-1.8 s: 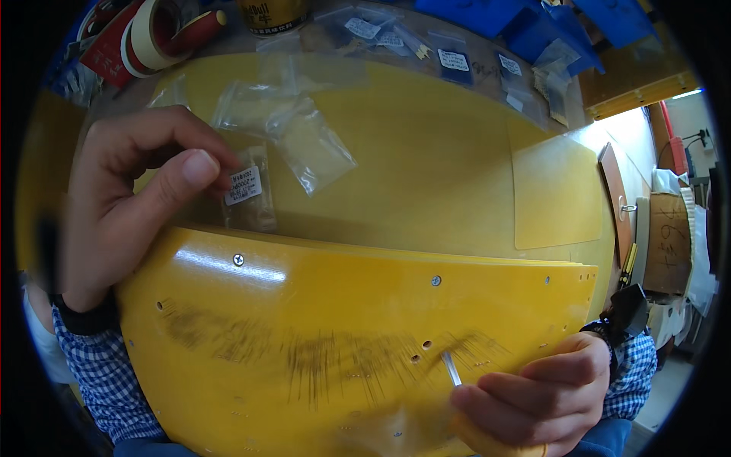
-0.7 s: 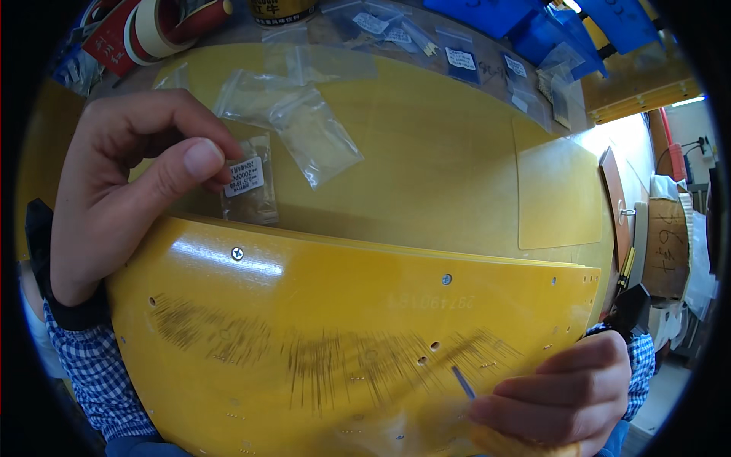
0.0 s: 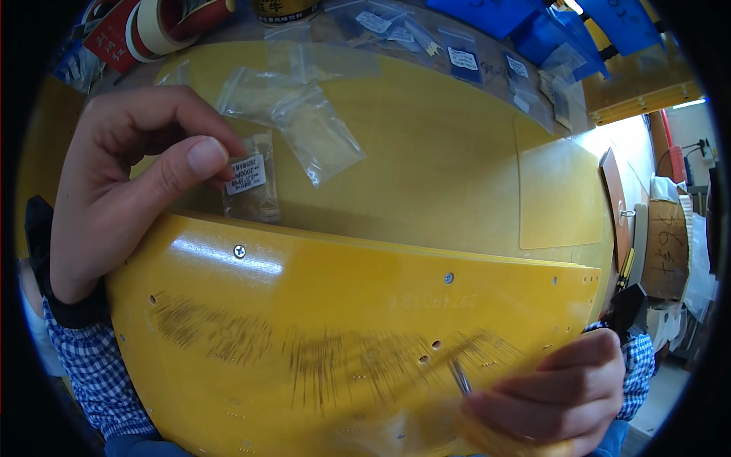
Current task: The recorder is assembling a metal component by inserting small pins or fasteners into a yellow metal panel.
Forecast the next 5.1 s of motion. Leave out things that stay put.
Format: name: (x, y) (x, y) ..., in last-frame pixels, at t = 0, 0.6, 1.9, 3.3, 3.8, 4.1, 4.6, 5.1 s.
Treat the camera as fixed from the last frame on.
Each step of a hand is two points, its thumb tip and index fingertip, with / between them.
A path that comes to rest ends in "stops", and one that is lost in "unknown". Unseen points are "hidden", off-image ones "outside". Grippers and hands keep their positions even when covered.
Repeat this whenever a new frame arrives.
bundle of thin metal pins: (461, 378) (461, 368) (458, 395) (465, 378) (469, 368) (469, 376) (492, 395) (465, 372)
left hand: (216, 151)/(224, 156) (224, 151)/(224, 154) (222, 151)/(224, 154) (221, 159)/(221, 155) (221, 152)/(223, 151) (219, 152)/(223, 151) (231, 147)/(232, 147) (222, 154)/(221, 151)
right hand: (483, 436)/(482, 433) (492, 420)/(480, 416) (483, 451)/(484, 437) (511, 434)/(505, 415) (498, 427)/(490, 415) (500, 426)/(494, 417) (513, 451)/(515, 435) (502, 418)/(487, 408)

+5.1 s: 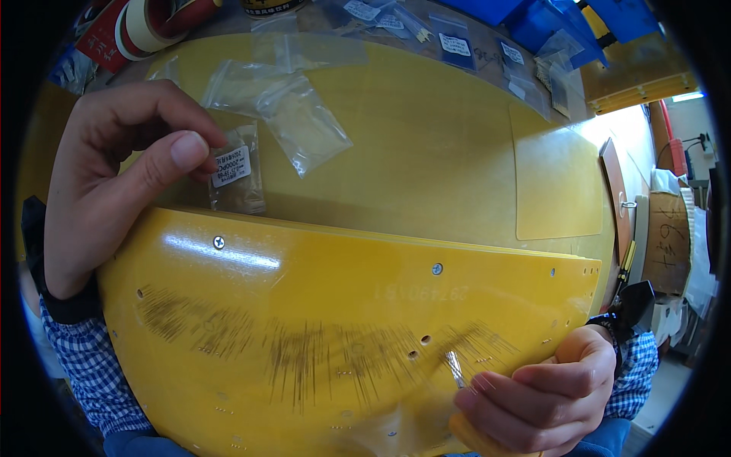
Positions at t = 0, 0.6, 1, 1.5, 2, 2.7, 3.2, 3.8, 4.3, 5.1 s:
bundle of thin metal pins: (456, 370) (456, 373) (458, 368) (477, 367) (474, 341) (475, 352) (479, 346) (482, 361) (479, 352) (480, 370)
right hand: (494, 420)/(478, 408) (494, 425)/(482, 418) (495, 423)/(479, 411) (509, 428)/(510, 413) (505, 413)/(503, 396) (500, 421)/(494, 404) (505, 414)/(495, 398) (510, 429)/(511, 406) (503, 419)/(497, 404) (509, 429)/(498, 417)

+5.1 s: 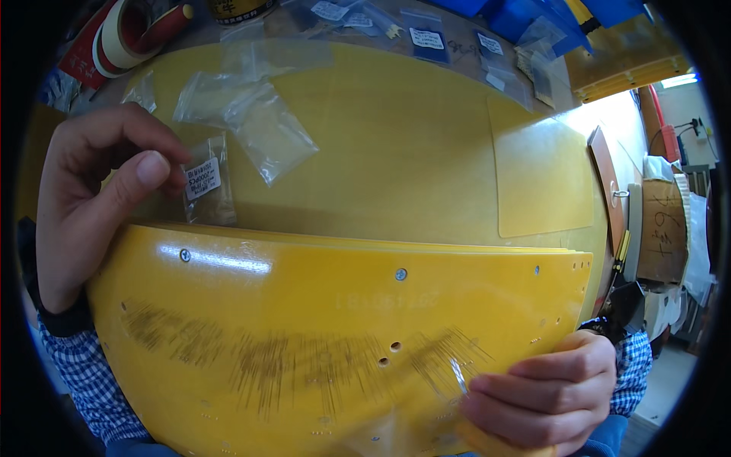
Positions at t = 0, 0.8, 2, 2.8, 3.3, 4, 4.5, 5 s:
bundle of thin metal pins: (459, 376) (445, 367) (451, 376) (451, 361) (443, 372) (453, 372) stops
right hand: (492, 436)/(478, 424) (476, 432)/(472, 412) (479, 433)/(475, 418) (480, 433)/(469, 421) (476, 434)/(463, 423) (482, 434)/(474, 420) (485, 437)/(472, 427) (489, 433)/(478, 420)

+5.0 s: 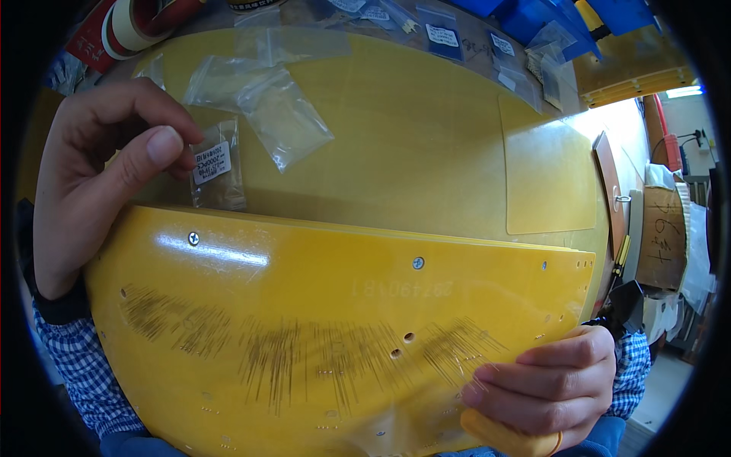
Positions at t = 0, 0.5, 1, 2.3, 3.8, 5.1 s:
left hand: (175, 138)/(184, 137) (171, 137)/(180, 140) (176, 138)/(185, 137) (131, 141)/(132, 128) unknown
right hand: (496, 429)/(487, 416) (495, 434)/(485, 420) (491, 431)/(478, 418) (489, 433)/(462, 447) unknown

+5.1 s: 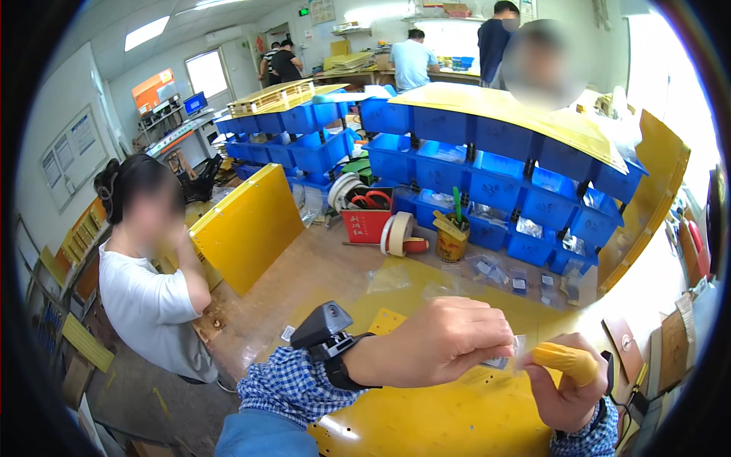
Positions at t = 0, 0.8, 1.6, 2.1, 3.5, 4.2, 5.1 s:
small labelled clear plastic bag: (503, 353) (493, 339) (503, 320) (502, 323) (408, 292) hidden hidden
bundle of thin metal pins: hidden hidden hidden hidden (517, 324) (489, 346) (511, 338)
left hand: (504, 355)/(504, 347) (506, 346)/(534, 320) (490, 329)/(498, 314) (492, 335)/(501, 318) (402, 296)/(409, 293) (422, 298)/(429, 285) (509, 351)/(515, 343)
right hand: (539, 359)/(547, 344) (517, 342)/(520, 318) (529, 330)/(528, 309) (528, 327)/(534, 315) (547, 330)/(542, 317) (511, 349)/(511, 336) (525, 342)/(532, 325)

